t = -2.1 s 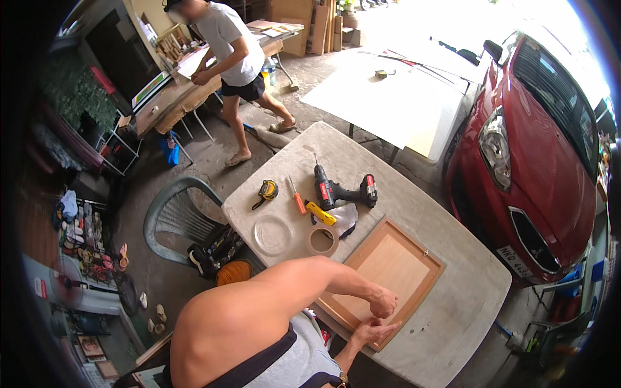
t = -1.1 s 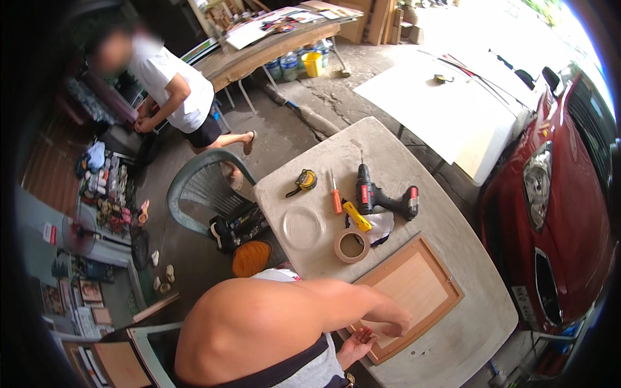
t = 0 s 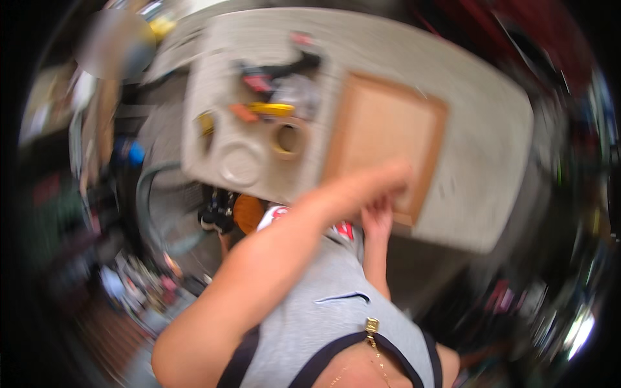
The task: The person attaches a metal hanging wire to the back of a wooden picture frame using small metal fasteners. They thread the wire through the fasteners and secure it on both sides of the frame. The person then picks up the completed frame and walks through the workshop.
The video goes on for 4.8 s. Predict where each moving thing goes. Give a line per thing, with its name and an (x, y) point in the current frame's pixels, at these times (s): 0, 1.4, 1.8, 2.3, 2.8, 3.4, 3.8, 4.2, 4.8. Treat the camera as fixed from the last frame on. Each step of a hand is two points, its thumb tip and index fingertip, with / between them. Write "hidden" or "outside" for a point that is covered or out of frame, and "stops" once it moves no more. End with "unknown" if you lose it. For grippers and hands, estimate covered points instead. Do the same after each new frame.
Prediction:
left hand: (393, 189)/(391, 185) (382, 170)/(381, 169) (377, 168)/(379, 167) (379, 170)/(378, 167) (378, 172)/(379, 172) (383, 181)/(384, 181) (385, 180)/(385, 179) (383, 170)/(383, 169) (379, 169)/(379, 169)
right hand: (388, 195)/(384, 189) (376, 179)/(368, 175) (380, 182)/(373, 185) (378, 181)/(377, 183) (381, 186)/(383, 183) (386, 189)/(397, 190) (386, 193)/(408, 190) (377, 187)/(396, 180) (383, 185)/(404, 178)

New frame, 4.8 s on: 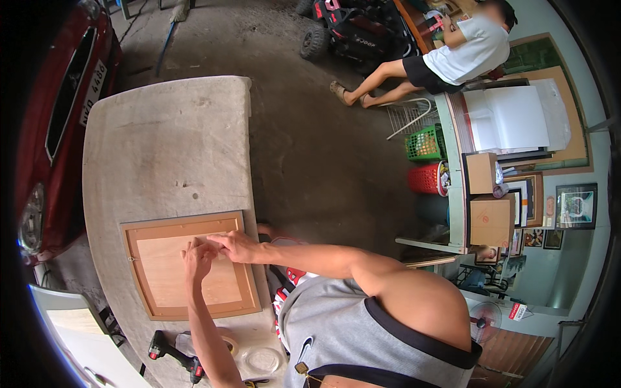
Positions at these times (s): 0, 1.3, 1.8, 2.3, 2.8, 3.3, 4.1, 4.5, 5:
left hand: (212, 254)/(213, 254) (214, 254)/(211, 251) (214, 254)/(212, 252) (212, 254)/(212, 254) (216, 250)/(216, 249) (217, 251)/(218, 251) (219, 246)/(213, 244) (180, 238)/(169, 250) (153, 246)/(165, 255)
right hand: (222, 251)/(206, 235) (223, 260)/(206, 249) (218, 253)/(204, 236) (221, 253)/(217, 247) (225, 250)/(209, 239) (223, 243)/(211, 226) (221, 252)/(201, 237) (223, 246)/(199, 233) (228, 261)/(206, 251)

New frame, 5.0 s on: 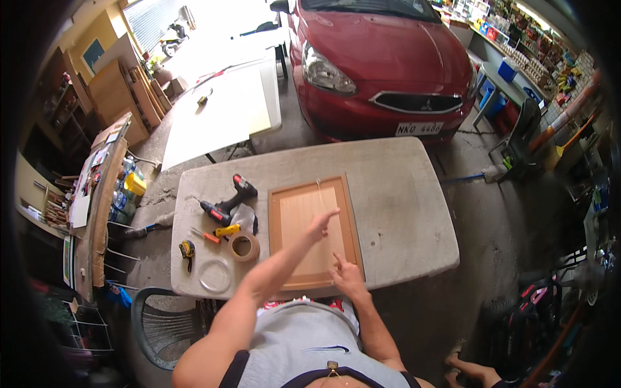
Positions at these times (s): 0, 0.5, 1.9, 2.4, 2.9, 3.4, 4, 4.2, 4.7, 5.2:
black picture frame with wooden backing: (313, 233) (247, 222) outside outside hidden hidden hidden hidden hidden hidden
left hand: (338, 209)/(328, 218) (213, 232)/(221, 213) outside outside unknown
right hand: (331, 271)/(337, 254) (350, 240)/(350, 232) outside outside unknown

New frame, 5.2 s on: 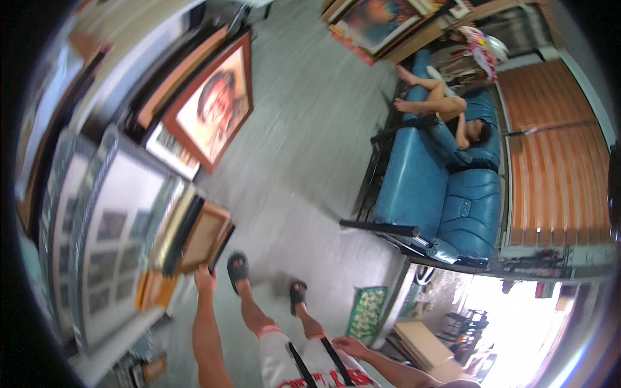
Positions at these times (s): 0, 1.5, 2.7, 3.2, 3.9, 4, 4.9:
left hand: (216, 268)/(208, 264) (326, 306)/(317, 299) (429, 299)/(424, 294) (450, 281)/(445, 278) (448, 294)/(442, 292) (445, 299)/(440, 297) (450, 308)/(444, 306)
right hand: (334, 345)/(333, 342) (383, 347)/(380, 345) (445, 349)/(441, 350) (525, 342)/(527, 340) (524, 344)/(525, 342) (523, 346)/(524, 344) (518, 358)/(519, 356)

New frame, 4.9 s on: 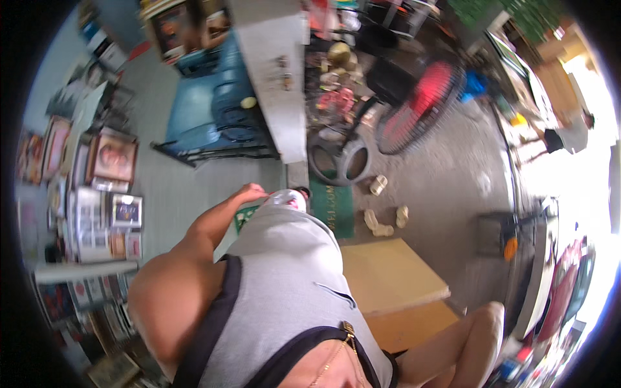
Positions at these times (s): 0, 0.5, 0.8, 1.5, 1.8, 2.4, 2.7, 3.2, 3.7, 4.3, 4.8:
left hand: (267, 195)/(263, 195) (277, 187)/(273, 186) (297, 187)/(294, 182) (277, 196)/(273, 193) (286, 191)/(282, 187) (262, 207)/(258, 204) (266, 204)/(263, 203) (370, 208)/(367, 202) (434, 186)/(431, 183) (421, 140)/(416, 142) (486, 84)/(482, 85)
right hand: (468, 368)/(478, 358) outside outside outside outside (434, 383)/(446, 375) outside outside (532, 261)/(538, 255) (545, 139)/(543, 142) (514, 127)/(514, 128)

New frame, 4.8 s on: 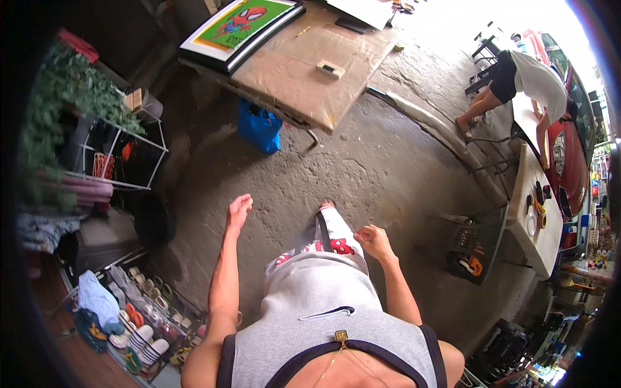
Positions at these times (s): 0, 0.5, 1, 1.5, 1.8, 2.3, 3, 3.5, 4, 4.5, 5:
small beige and black mat cutter block: (330, 69) (330, 69) (286, 53) (290, 64) (290, 64) (290, 64) (290, 64) (290, 64) hidden hidden hidden
left hand: (250, 200)/(249, 197) (233, 157)/(233, 159) (205, 53)/(205, 54) (223, 38)/(212, 34) (219, 39)/(210, 37) (262, 34)/(253, 26) (422, 98)/(417, 97) (445, 54)/(440, 53) (449, 4)/(446, 4) outside outside
right hand: (356, 236)/(359, 234) (332, 87)/(337, 69) (289, 52)/(298, 47) (309, 109)/(320, 109) (307, 107)/(317, 107) (369, 137)/(375, 137) (451, 131)/(451, 134) (464, 112)/(463, 115) (460, 33)/(459, 35) (451, 18)/(452, 20) outside

